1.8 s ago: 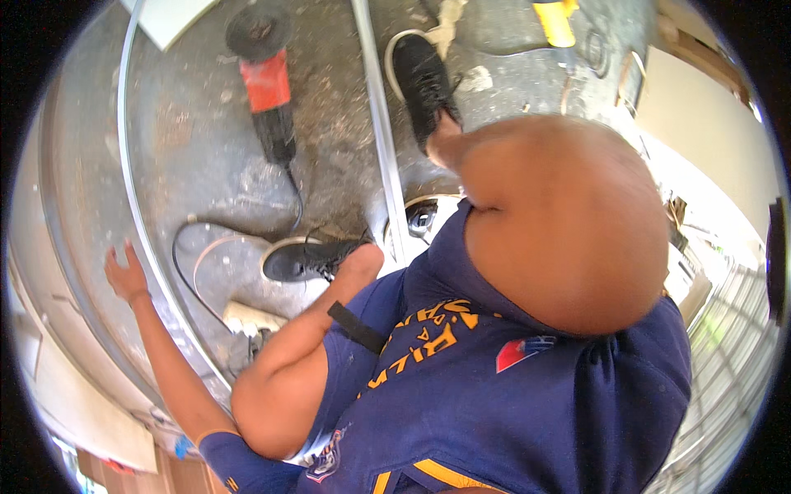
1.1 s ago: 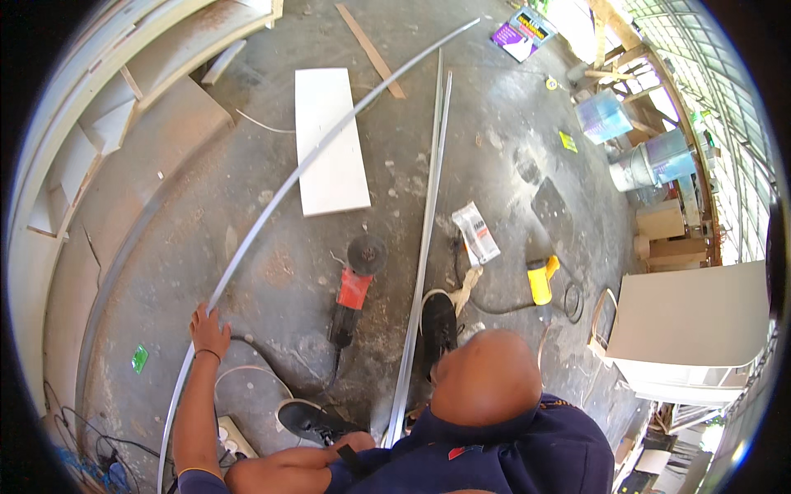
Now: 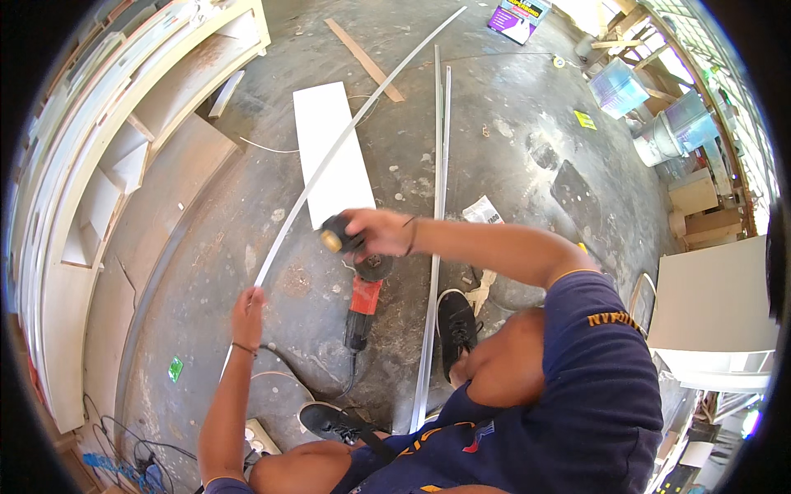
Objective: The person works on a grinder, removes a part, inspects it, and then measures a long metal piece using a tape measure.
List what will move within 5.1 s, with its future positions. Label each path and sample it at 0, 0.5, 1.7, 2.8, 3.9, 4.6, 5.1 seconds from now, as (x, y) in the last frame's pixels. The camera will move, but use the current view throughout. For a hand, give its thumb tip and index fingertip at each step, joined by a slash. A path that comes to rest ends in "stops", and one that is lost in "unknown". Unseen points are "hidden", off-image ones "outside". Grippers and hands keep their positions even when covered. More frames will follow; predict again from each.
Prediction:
long silver metal strip: (285, 228) (295, 213) stops
black tape measure with yellow blade: (339, 233) (314, 256) (311, 321) (299, 353) (301, 324) (304, 314) (304, 305)
left hand: (261, 295)/(258, 290) (335, 255)/(321, 246) (324, 299)/(326, 290) (304, 332)/(310, 341) (302, 298)/(306, 311) (307, 286)/(304, 298) (303, 273)/(306, 283)
right hand: (348, 225)/(334, 231) (343, 260)/(312, 242) (333, 242)/(333, 235) (407, 119)/(402, 129) (375, 145)/(370, 151) (388, 109)/(386, 110) (394, 100)/(391, 103)

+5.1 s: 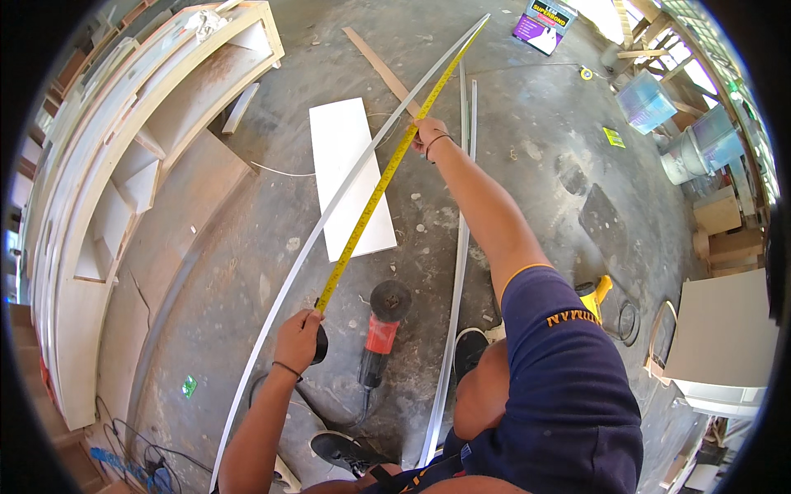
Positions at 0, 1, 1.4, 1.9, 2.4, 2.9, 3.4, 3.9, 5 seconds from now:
long silver metal strip: (311, 240) (311, 240) (311, 240) (291, 277) (293, 277) (297, 273) (299, 271) (280, 303) (288, 287)
black tape measure with yellow blade: (318, 343) (331, 308) (325, 310) (307, 297) (300, 301) (303, 300) (301, 299) (247, 396) (250, 390)
left hand: (316, 314)/(319, 323) (329, 276)/(330, 287) (322, 277)/(321, 287) (302, 276)/(302, 281) (295, 280)/(297, 283) (298, 276)/(297, 282) (298, 277)/(293, 283) (250, 376)/(246, 378) (254, 369)/(252, 381)
right hand: (414, 120)/(411, 123) (406, 135)/(402, 136) (398, 140)/(393, 143) (363, 187)/(366, 181) (332, 218)/(328, 216) (323, 223)/(325, 222) (324, 230)/(324, 225) (326, 225)/(324, 218) (298, 279)/(294, 274)

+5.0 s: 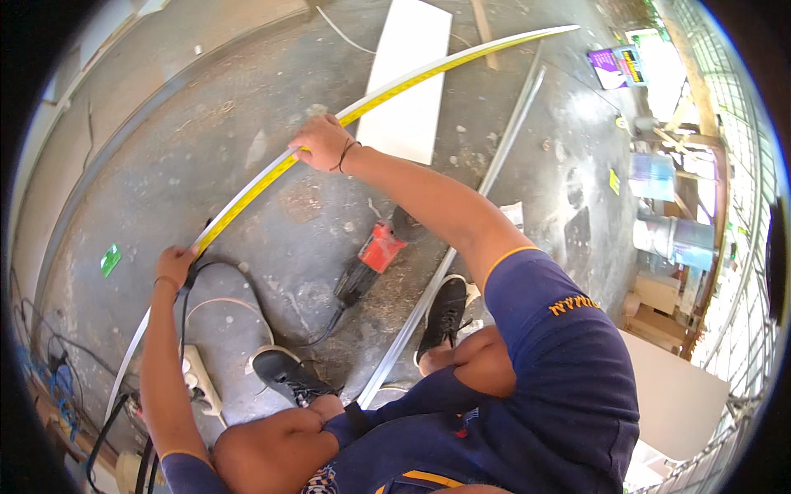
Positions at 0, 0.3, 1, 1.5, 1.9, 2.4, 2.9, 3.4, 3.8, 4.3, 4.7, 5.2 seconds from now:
long silver metal strip: (282, 158) (266, 174) (265, 175) (257, 181) (260, 178) (261, 181) (278, 169) (264, 180) (279, 165) (301, 149) (294, 149) (294, 150)
black tape measure with yellow blade: (188, 274) (228, 229) (177, 281) (158, 315) (165, 305) (216, 247) (217, 245) (174, 294) (171, 303) (166, 299) (161, 311) (167, 309)
left hand: (196, 246)/(186, 261) (238, 202)/(221, 215) (188, 252)/(179, 259) (165, 287)/(156, 298) (173, 277)/(162, 288) (218, 225)/(207, 229) (222, 224)/(210, 225) (184, 265)/(171, 275) (174, 280)/(164, 289) (170, 275)/(167, 282) (168, 284)/(166, 291) (175, 277)/(173, 288)
right hand: (302, 153)/(299, 145) (267, 179)/(266, 171) (275, 172)/(277, 164) (278, 170)/(278, 163) (294, 156)/(293, 148) (264, 186)/(262, 180) (248, 196)/(253, 194) (247, 196)/(253, 193) (245, 201)/(246, 200) (290, 170)/(303, 160) (322, 133)/(318, 132) (372, 107)/(362, 103)

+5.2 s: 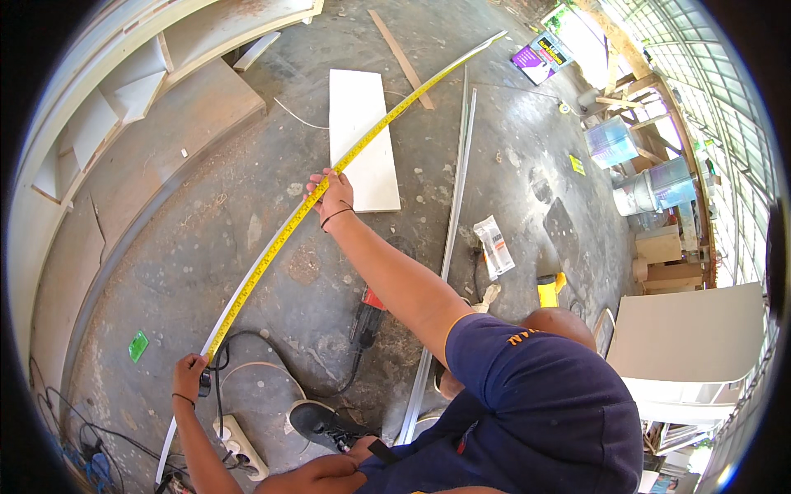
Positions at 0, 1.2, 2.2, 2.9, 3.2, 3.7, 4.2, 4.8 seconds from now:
long silver metal strip: (282, 227) (269, 245) (263, 252) (292, 223) (286, 225) (288, 223) (294, 218) (294, 216)
black tape measure with yellow blade: (203, 383) (207, 377) (200, 386) (203, 376) (205, 372) (202, 388) (214, 377) (217, 376)
left hand: (204, 359)/(204, 370) (207, 356)/(204, 363) (202, 370)/(197, 373) (206, 353)/(207, 361) (206, 347)/(206, 356) (205, 364)/(206, 374) (217, 351)/(218, 361) (220, 350)/(221, 360)
right hand: (333, 173)/(324, 173) (318, 190)/(314, 197) (254, 257)/(256, 254) (306, 215)/(307, 213) (314, 184)/(313, 182) (358, 150)/(361, 144) (400, 119)/(402, 112) (404, 110)/(407, 103)

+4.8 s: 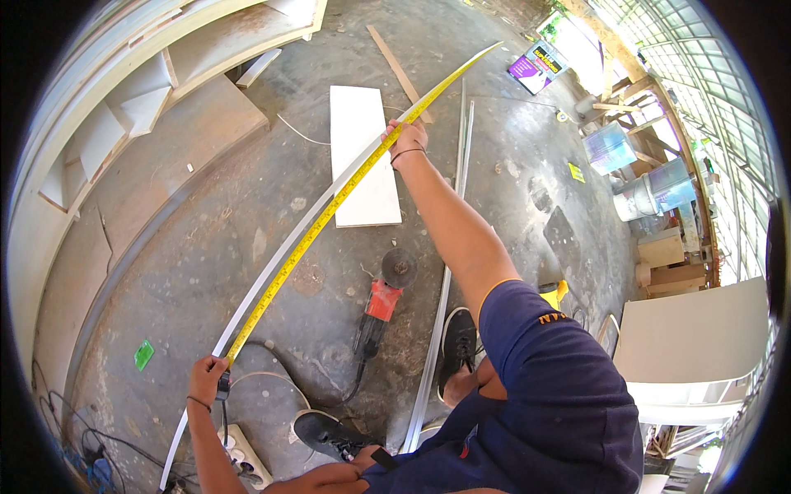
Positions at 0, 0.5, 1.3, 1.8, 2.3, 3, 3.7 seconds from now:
long silver metal strip: (298, 230) (299, 229) (294, 242) (285, 257) (275, 263) (264, 279) (269, 270)
black tape measure with yellow blade: (222, 384) (221, 396) (216, 391) (216, 391) (214, 388) (207, 403) (203, 396)
left hand: (225, 359)/(226, 369) (222, 373)/(221, 382) (216, 372)/(211, 380) (216, 370)/(212, 377) (213, 368)/(212, 375) (207, 377)/(204, 383) (207, 373)/(205, 379)
right hand: (403, 124)/(405, 117) (389, 141)/(390, 134) (366, 165)/(365, 163) (346, 183)/(346, 184) (301, 233)/(301, 237) (286, 246)/(288, 248) (283, 249)/(285, 252)

